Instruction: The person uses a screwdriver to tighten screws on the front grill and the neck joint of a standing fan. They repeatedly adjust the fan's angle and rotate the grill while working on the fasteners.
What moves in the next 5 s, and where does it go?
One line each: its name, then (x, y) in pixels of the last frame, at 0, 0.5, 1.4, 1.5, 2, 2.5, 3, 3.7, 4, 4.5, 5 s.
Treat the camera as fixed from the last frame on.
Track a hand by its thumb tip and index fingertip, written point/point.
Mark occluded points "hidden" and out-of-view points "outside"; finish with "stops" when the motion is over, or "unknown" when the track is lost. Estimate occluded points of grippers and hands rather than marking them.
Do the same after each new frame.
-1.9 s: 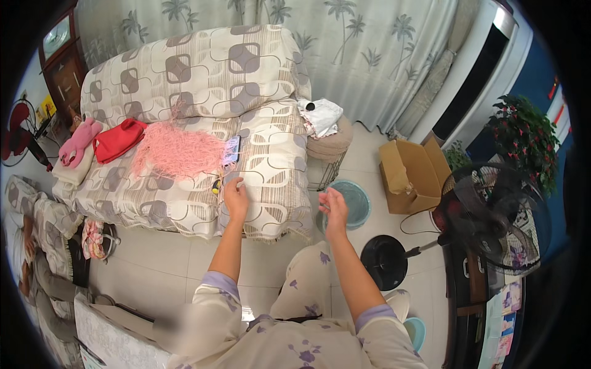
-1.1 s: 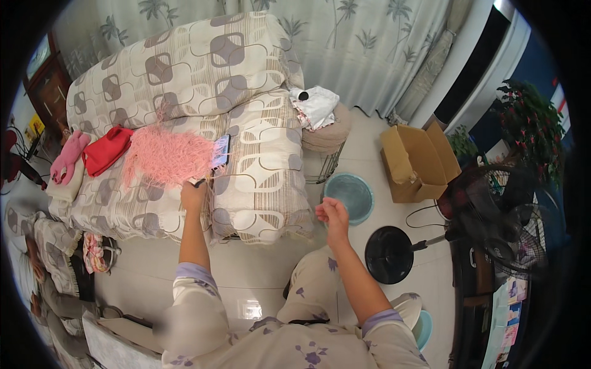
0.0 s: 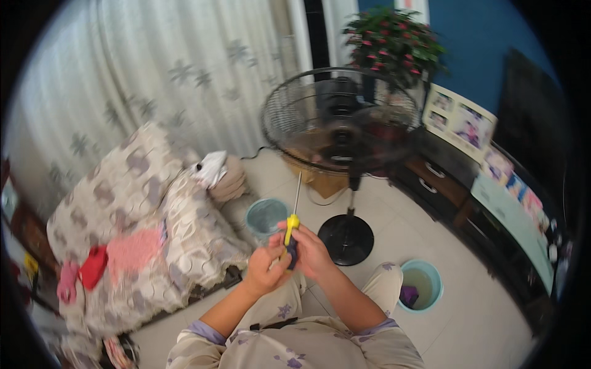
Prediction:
yellow and black screwdriver: (293, 224) (416, 209) (416, 173) (416, 173) (418, 168) (413, 167) stops
black standing fan: (343, 129) (343, 129) (356, 133) (357, 134) (337, 131) stops
left hand: (294, 268)/(290, 256) (393, 113)/(401, 95) (408, 126)/(402, 86) (405, 131)/(408, 93) (411, 133)/(414, 127) stops
right hand: (295, 230)/(281, 224) (406, 219)/(409, 203) (408, 182)/(415, 168) (407, 182)/(414, 167) (410, 178)/(416, 163) (407, 176)/(411, 169) (408, 181)/(410, 172) (415, 180)/(414, 175) (415, 180)/(417, 173) (420, 178)/(416, 172) (423, 176)/(413, 172)

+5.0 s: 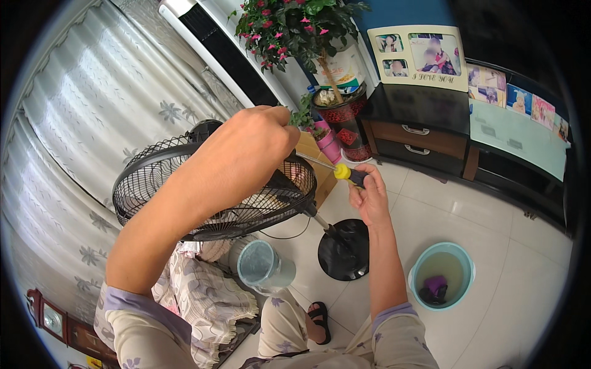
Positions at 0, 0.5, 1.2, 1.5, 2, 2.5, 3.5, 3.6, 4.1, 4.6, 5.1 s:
yellow and black screwdriver: (342, 172) (346, 172) (365, 169) (372, 170) (373, 187) (378, 184) hidden hidden hidden (400, 214) (347, 225)
black standing fan: (218, 187) (220, 185) (219, 177) (217, 175) (219, 178) (220, 176) (218, 178) (217, 179) (218, 184) (218, 184) (225, 184)
left hand: (283, 151)/(276, 143) (285, 150)/(280, 143) (302, 157)/(303, 152) (305, 156)/(309, 148) (316, 165)/(321, 152) (320, 161)/(327, 149) (318, 165)/(330, 148) (317, 165)/(327, 149) (315, 176)/(317, 160) (257, 254)/(257, 252) (273, 218)/(274, 215)
right hand: (372, 173)/(357, 171) (369, 175)/(359, 171) (389, 164)/(368, 163) (388, 169)/(368, 168) (383, 171)/(365, 171) (388, 167)/(369, 164) (395, 163)/(375, 157) (398, 162)/(378, 155) (390, 157)/(375, 159) (415, 185)/(417, 180) (340, 194)/(341, 188)

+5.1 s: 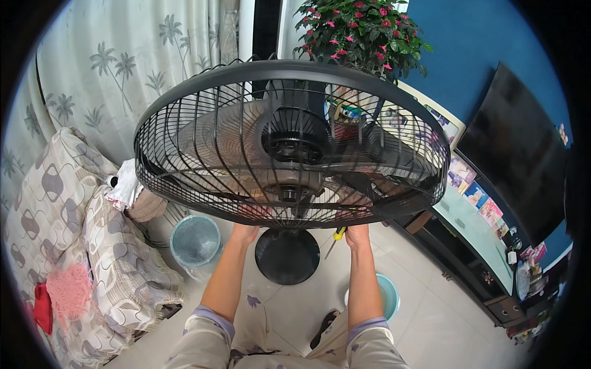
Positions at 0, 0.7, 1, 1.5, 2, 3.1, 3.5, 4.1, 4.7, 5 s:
yellow and black screwdriver: (337, 236) (326, 245) (321, 242) (321, 242) (322, 243) (319, 240) (318, 239) (314, 239) (311, 242) (337, 241)
black standing fan: (292, 155) (289, 153) (289, 148) (288, 156) (290, 156) (297, 172) (309, 168) (326, 173) (340, 175) (357, 178)
left hand: (254, 202)/(256, 200) (258, 208)/(270, 197) (259, 210)/(270, 197) (247, 211)/(258, 193) (203, 184)/(215, 171) (181, 158)/(177, 105) (185, 153)/(178, 92) (226, 140)/(222, 63) (271, 146)/(261, 44) (267, 142)/(259, 46)
right hand: (341, 207)/(344, 201) (342, 211)/(340, 189) (338, 208)/(333, 190) (337, 214)/(337, 198) (336, 213)/(336, 201) (330, 209)/(332, 198) (327, 207)/(330, 198) (322, 206)/(325, 198) (314, 208)/(319, 199) (338, 210)/(342, 189)

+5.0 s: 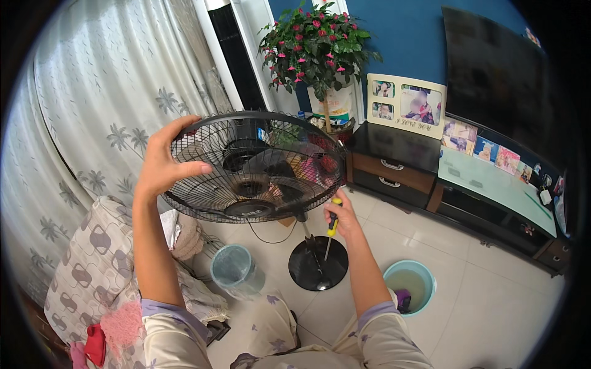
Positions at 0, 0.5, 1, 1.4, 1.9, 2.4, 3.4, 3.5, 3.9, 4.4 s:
yellow and black screwdriver: (331, 232) (333, 223) (332, 225) (333, 226) (371, 220) (356, 184) (352, 181) (353, 179) (343, 184) (349, 185)
black standing fan: (254, 171) (254, 172) (250, 173) (249, 173) (257, 171) (269, 167) stops
left hand: (209, 169)/(196, 121) (244, 169)/(234, 104) (297, 179)/(293, 130) (305, 182)/(303, 149) (298, 180)/(299, 146) (302, 173)/(331, 140) (302, 171)/(323, 139) stops
right hand: (321, 206)/(324, 188) (324, 195)/(328, 176) (320, 199)/(324, 180) (327, 197)/(329, 184) (388, 208)/(383, 209) (381, 185)/(373, 187) (380, 183)/(370, 182) (380, 181)/(371, 179) (363, 185)/(349, 189) (370, 189)/(358, 187)

